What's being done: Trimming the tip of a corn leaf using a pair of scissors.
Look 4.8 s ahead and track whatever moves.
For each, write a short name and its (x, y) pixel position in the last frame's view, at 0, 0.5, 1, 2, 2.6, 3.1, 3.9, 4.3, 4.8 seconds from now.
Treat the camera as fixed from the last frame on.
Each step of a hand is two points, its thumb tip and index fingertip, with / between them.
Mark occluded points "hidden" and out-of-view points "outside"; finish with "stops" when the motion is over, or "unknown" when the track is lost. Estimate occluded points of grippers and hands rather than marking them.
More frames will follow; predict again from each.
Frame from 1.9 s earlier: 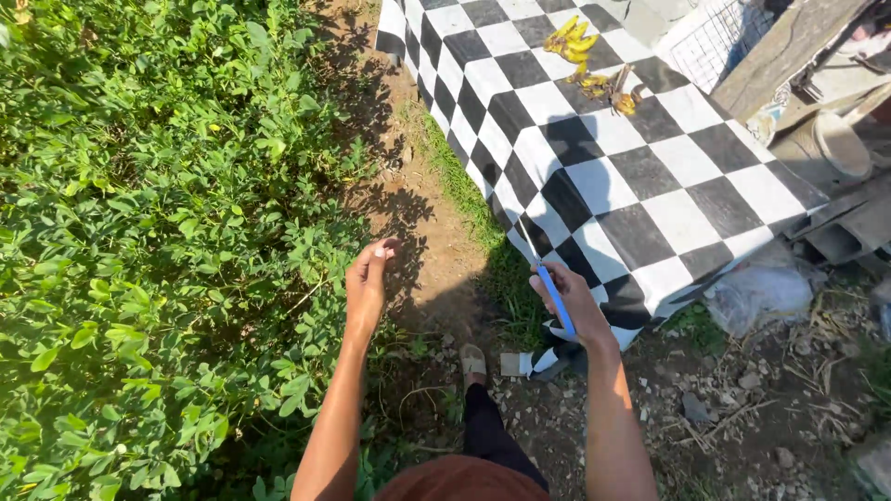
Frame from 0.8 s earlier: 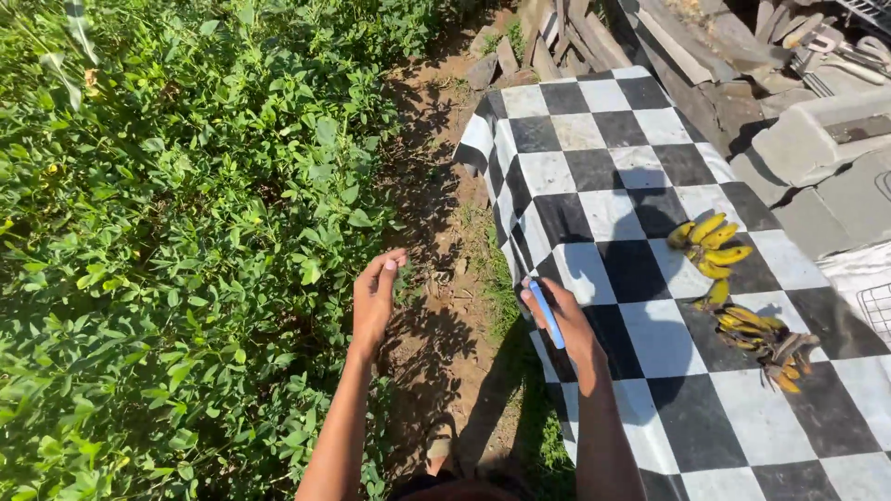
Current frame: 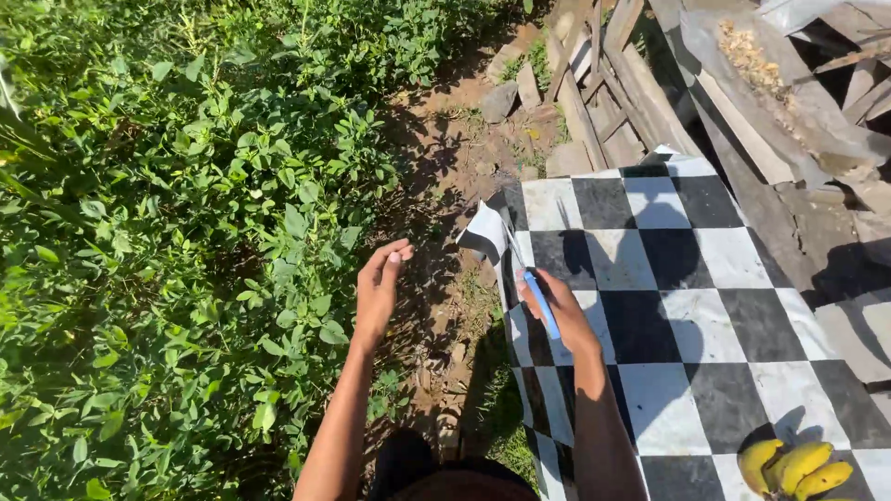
blue-handled scissors: (530, 281) (512, 173) (503, 86) outside outside outside outside outside outside
left hand: (395, 253)/(406, 241) (402, 140)/(411, 138) (410, 44)/(418, 46) outside outside outside outside outside outside
right hand: (520, 285)/(513, 279) (505, 175)/(502, 177) (497, 86)/(497, 91) outside outside outside outside outside outside

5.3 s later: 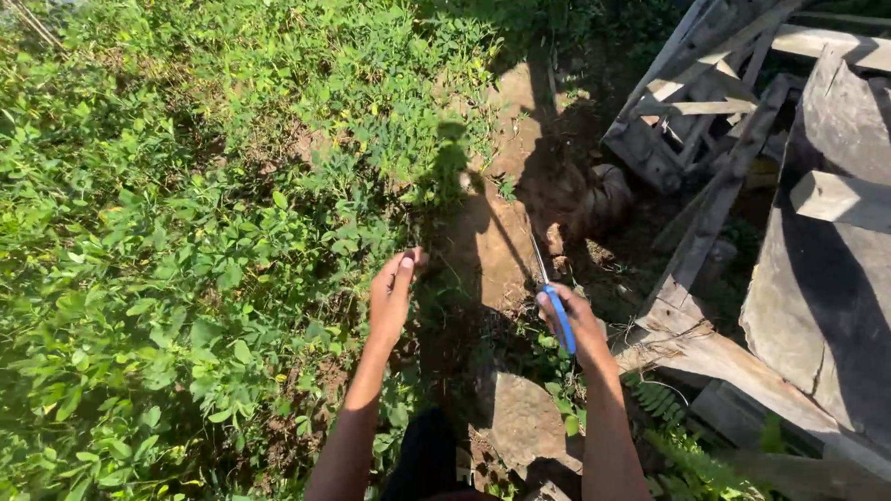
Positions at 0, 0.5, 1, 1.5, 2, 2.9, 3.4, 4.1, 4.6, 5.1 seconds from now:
blue-handled scissors: (550, 292) (547, 182) (558, 123) (612, 54) (617, 26) outside outside outside outside outside
left hand: (409, 261)/(418, 252) (433, 130)/(445, 129) (460, 64)/(471, 67) (523, 4)/(531, 9) outside outside outside outside outside outside
right hand: (540, 296)/(537, 292) (537, 183)/(536, 185) (550, 122)/(549, 128) (604, 51)/(602, 59) (611, 21)/(607, 33) outside outside outside outside outside

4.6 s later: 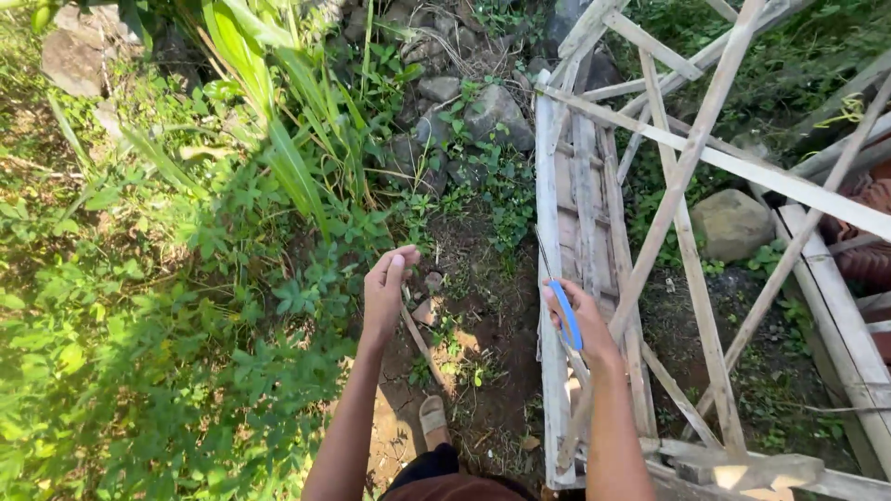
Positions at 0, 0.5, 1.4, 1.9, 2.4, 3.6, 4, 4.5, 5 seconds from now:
blue-handled scissors: (555, 287) (534, 231) (560, 139) (566, 120) (559, 99) (477, 51) (452, 38) outside outside
left hand: (398, 257)/(413, 248) (385, 207)/(399, 200) (437, 130)/(444, 127) (446, 111)/(452, 108) (439, 87)/(446, 84) (358, 53)/(365, 52) (338, 34)/(342, 32) outside outside
right hand: (546, 291)/(542, 286) (525, 233)/(522, 233) (556, 140)/(547, 145) (561, 120)/(553, 126) (555, 99)/(547, 105) (473, 53)/(469, 59) (448, 40)/(443, 46) (431, 1)/(426, 10) outside/(401, 6)

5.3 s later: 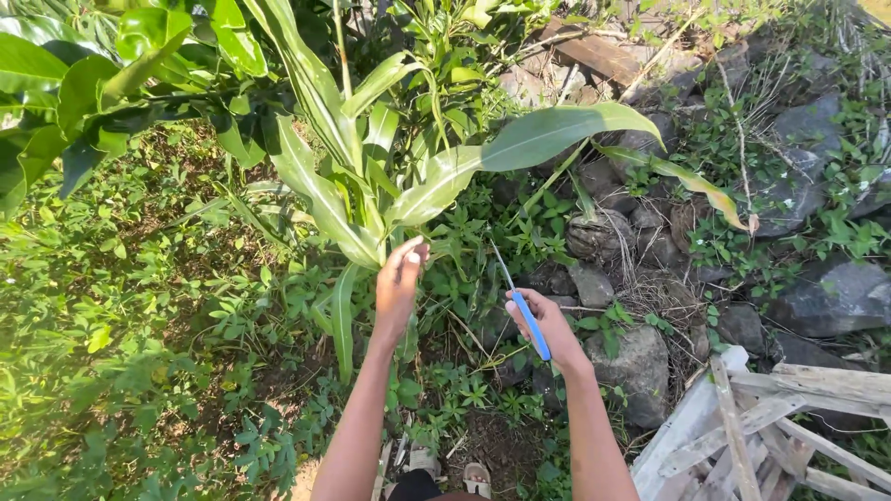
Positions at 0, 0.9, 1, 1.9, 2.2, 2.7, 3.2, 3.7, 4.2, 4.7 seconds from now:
blue-handled scissors: (517, 296) (567, 369) (586, 400) outside outside outside outside outside outside outside
long green corn leaf: (512, 145) (557, 232) (561, 270) (576, 347) (559, 330) (553, 340) (548, 354) (528, 344) (533, 343) (550, 338)
left hand: (415, 254)/(421, 238) (430, 278)/(439, 268) (445, 302)/(450, 302) (494, 362)/(483, 342) (496, 355)/(488, 341) (512, 356)/(505, 339) (533, 368)/(522, 335) (547, 380)/(549, 353) (591, 415)/(600, 393) (641, 451)/(647, 416)
right hand: (507, 306)/(504, 297) (554, 377)/(551, 363) (575, 410)/(569, 393) outside/(616, 490) outside/(599, 490) outside/(598, 494) outside outside outside outside

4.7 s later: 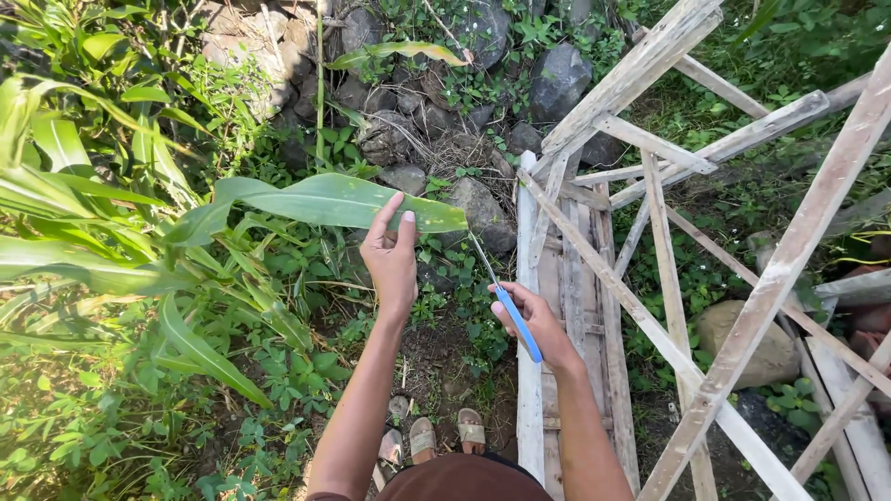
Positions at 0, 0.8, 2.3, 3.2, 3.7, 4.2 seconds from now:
blue-handled scissors: (501, 292) (477, 303) (481, 303) (480, 299) (482, 303) (477, 309)
long green corn leaf: (323, 200) (312, 202) (317, 217) stops
left hand: (410, 217)/(400, 193) (427, 236)/(413, 211) (442, 247)/(432, 226) (444, 256)/(436, 235) (437, 252)/(430, 232) (446, 250)/(432, 226)
right hand: (492, 305)/(487, 291) (471, 319)/(465, 301) (470, 311)/(466, 299) (467, 312)/(467, 297) (470, 314)/(467, 302) (463, 320)/(463, 304)

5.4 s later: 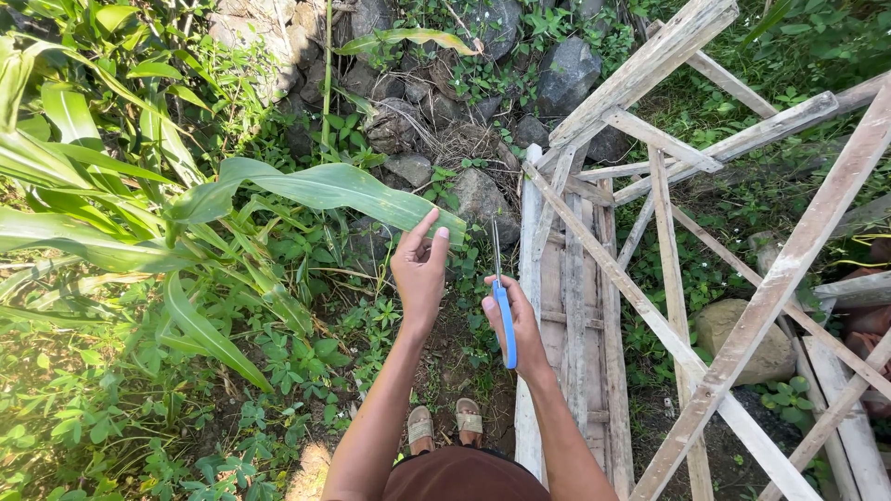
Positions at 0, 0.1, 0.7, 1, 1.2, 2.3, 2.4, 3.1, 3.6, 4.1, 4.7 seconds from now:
blue-handled scissors: (500, 288) (494, 288) (492, 290) (493, 287) (498, 287) (490, 297) (489, 298) (493, 297) (493, 299) (487, 293) (481, 295)
long green corn leaf: (324, 186) (325, 186) (342, 196) (343, 194) (340, 192) (332, 196) (333, 196) (349, 209) (332, 200) (330, 205) (319, 201)
left hand: (444, 232)/(435, 209) (443, 233)/(437, 212) (461, 245)/(457, 224) (463, 244)/(460, 224) (459, 242)/(455, 220) (449, 236)/(436, 207) (452, 237)/(436, 209) (473, 252)/(458, 224) (448, 241)/(442, 219) (449, 248)/(446, 229) (425, 247)/(420, 225)
right hand: (484, 298)/(484, 283) (480, 301)/(482, 286) (477, 304)/(479, 288) (479, 301)/(481, 286) (482, 299)/(482, 288) (478, 310)/(476, 297) (477, 311)/(474, 298) (477, 304)/(474, 298) (477, 312)/(476, 298) (471, 308)/(473, 292) (469, 309)/(468, 299)

